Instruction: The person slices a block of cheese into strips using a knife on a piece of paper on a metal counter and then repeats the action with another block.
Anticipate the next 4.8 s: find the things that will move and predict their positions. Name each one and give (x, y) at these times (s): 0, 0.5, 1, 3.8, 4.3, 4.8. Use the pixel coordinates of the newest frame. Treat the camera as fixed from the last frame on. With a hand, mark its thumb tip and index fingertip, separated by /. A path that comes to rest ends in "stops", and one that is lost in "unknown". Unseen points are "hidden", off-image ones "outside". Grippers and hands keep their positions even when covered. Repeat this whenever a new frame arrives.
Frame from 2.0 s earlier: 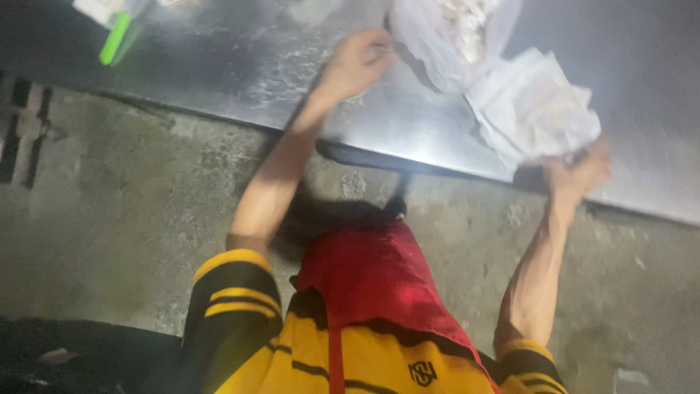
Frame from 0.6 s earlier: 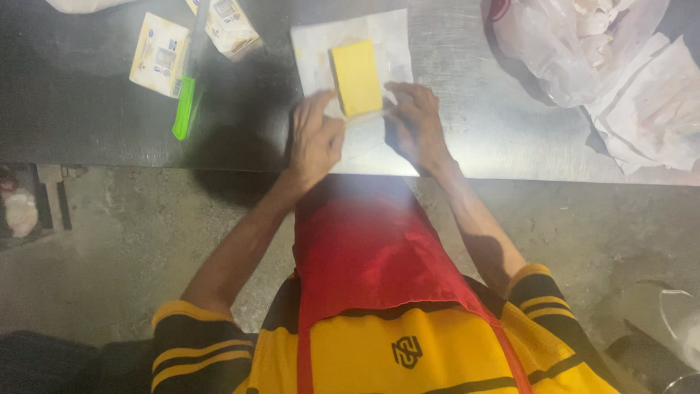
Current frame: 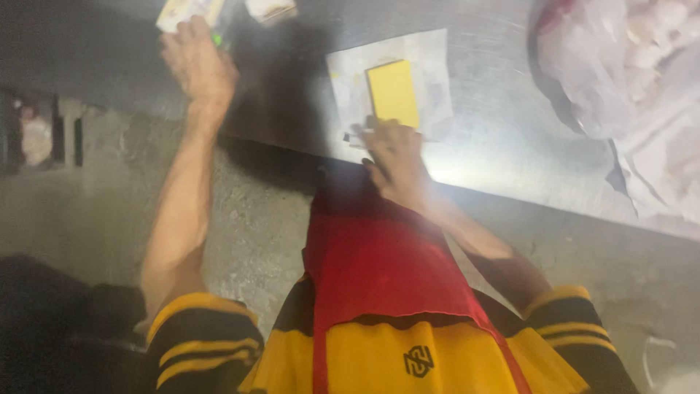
yellow cheese block: (393, 94) (430, 109) (424, 101) (357, 127) stops
white wrapping paper sheet: (390, 90) (429, 107) (427, 97) (355, 127) stops
green-handled knife: (221, 22) (263, 47) (270, 89) (252, 95) stops
left hand: (222, 52)/(202, 25) (251, 80)/(248, 72) (306, 135)/(320, 154) (335, 150)/(340, 167) (332, 150)/(338, 172) (331, 151)/(334, 160)
right hand: (376, 166)/(366, 134) (414, 179)/(409, 163) (407, 127)/(439, 79) (339, 37)/(331, 20) (347, 38)/(332, 18) (358, 38)/(341, 17)

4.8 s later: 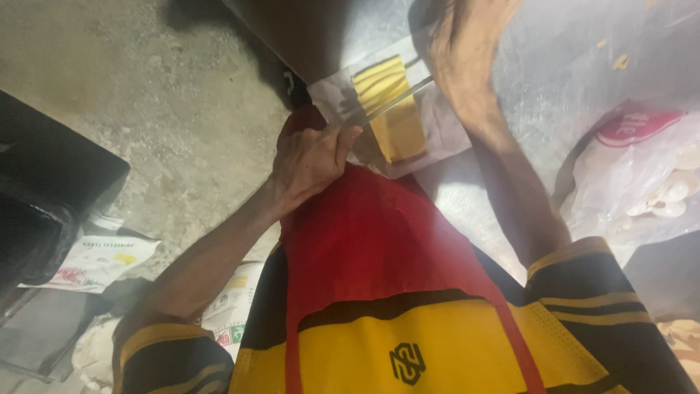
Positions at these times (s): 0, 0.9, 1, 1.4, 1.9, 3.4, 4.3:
green-handled knife: (366, 118) (367, 128) (367, 127) (365, 119) (365, 126) (369, 133) (368, 125)
left hand: (353, 131)/(343, 133) (360, 139)/(343, 153) (360, 140)/(341, 156) (350, 138)/(343, 149) (357, 135)/(334, 154) (358, 144)/(335, 158) (357, 139)/(332, 162)
right hand: (456, 10)/outside (453, 16)/outside (453, 16)/outside (443, 18)/outside (457, 15)/outside (449, 26)/outside (454, 26)/outside

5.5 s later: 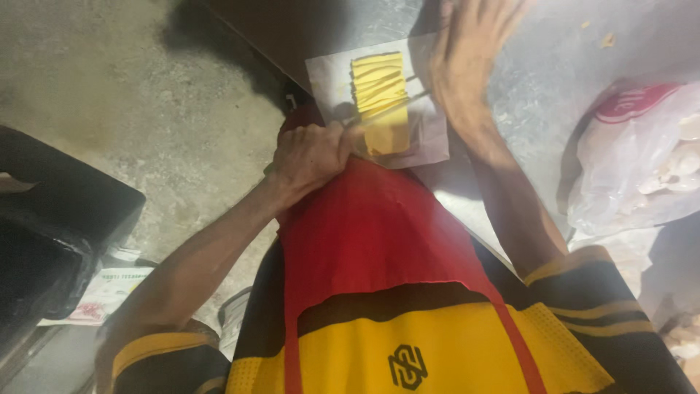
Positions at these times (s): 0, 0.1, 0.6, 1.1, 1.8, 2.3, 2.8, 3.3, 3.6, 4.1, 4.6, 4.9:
green-handled knife: (364, 120) (363, 122) (363, 132) (361, 128) (361, 122) (358, 124) (361, 131) (357, 123) (356, 128) (363, 134) (356, 132) (360, 123)
right hand: (445, 12)/outside (450, 10)/outside (443, 24)/outside (436, 34)/(441, 8) (436, 22)/outside (441, 27)/outside (435, 33)/outside (446, 24)/outside (440, 33)/outside (435, 26)/outside (450, 36)/outside (447, 38)/outside

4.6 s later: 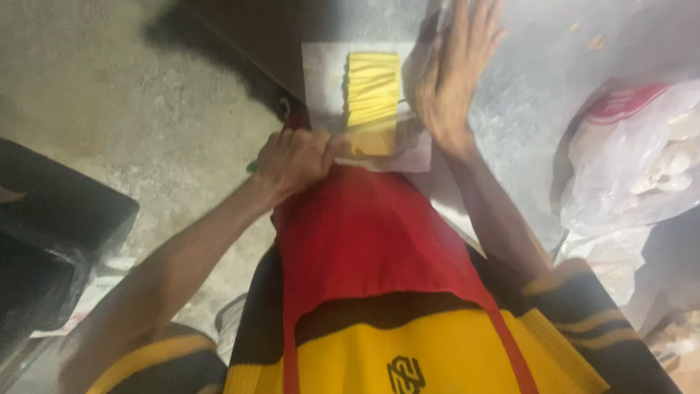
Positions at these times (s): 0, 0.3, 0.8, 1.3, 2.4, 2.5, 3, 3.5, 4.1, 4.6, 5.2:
right hand: (443, 39)/outside (440, 41)/outside (433, 47)/(452, 0) (443, 41)/outside (441, 46)/outside (436, 41)/outside (437, 47)/outside (436, 44)/outside (440, 56)/(457, 2) (434, 55)/(451, 6) (443, 51)/(464, 2)

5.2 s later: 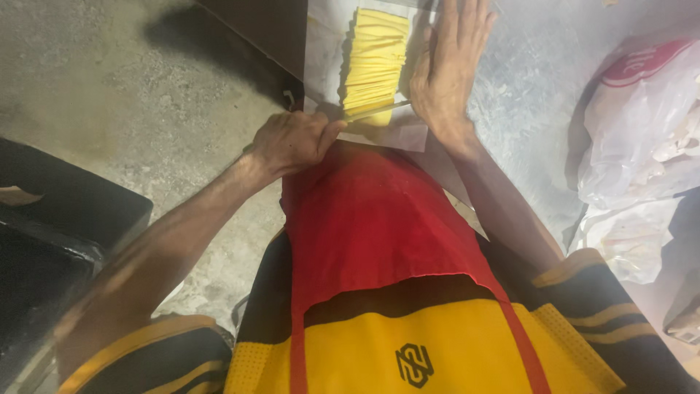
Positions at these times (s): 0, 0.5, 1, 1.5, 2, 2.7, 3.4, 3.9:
left hand: (341, 124)/(312, 142) (339, 132)/(318, 154) (340, 113)/(324, 112) (338, 109)/(333, 115) (340, 118)/(333, 112) (339, 115)/(329, 117) (345, 123)/(323, 146) (340, 121)/(327, 127)
right hand: (436, 37)/outside (427, 49)/outside (436, 18)/outside (426, 15)/outside (429, 12)/outside (428, 10)/outside (422, 22)/outside (409, 17)/outside

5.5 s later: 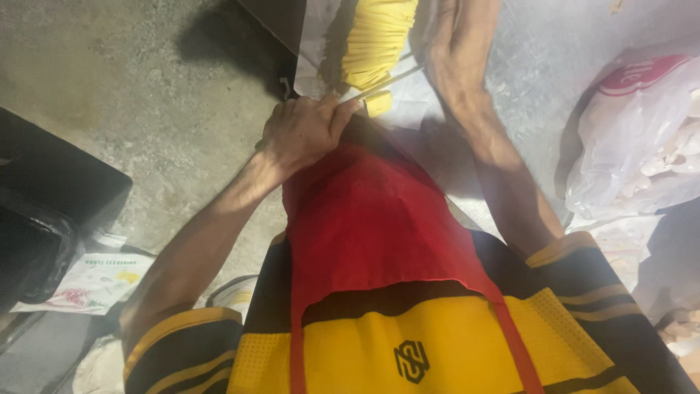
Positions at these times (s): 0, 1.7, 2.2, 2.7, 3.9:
yellow cheese block: (378, 42) (378, 42) (378, 42) (378, 42) (400, 25)
white wrapping paper sheet: (365, 51) (365, 51) (365, 51) (365, 51) (393, 25)
green-handled knife: (362, 95) (371, 92) (364, 95) (358, 94) (337, 57)
left hand: (352, 105)/(334, 119) (343, 114)/(324, 135) (347, 108)/(322, 127) (348, 104)/(324, 122) (322, 90)/(330, 109)
right hand: outside (449, 54)/(472, 50) unknown

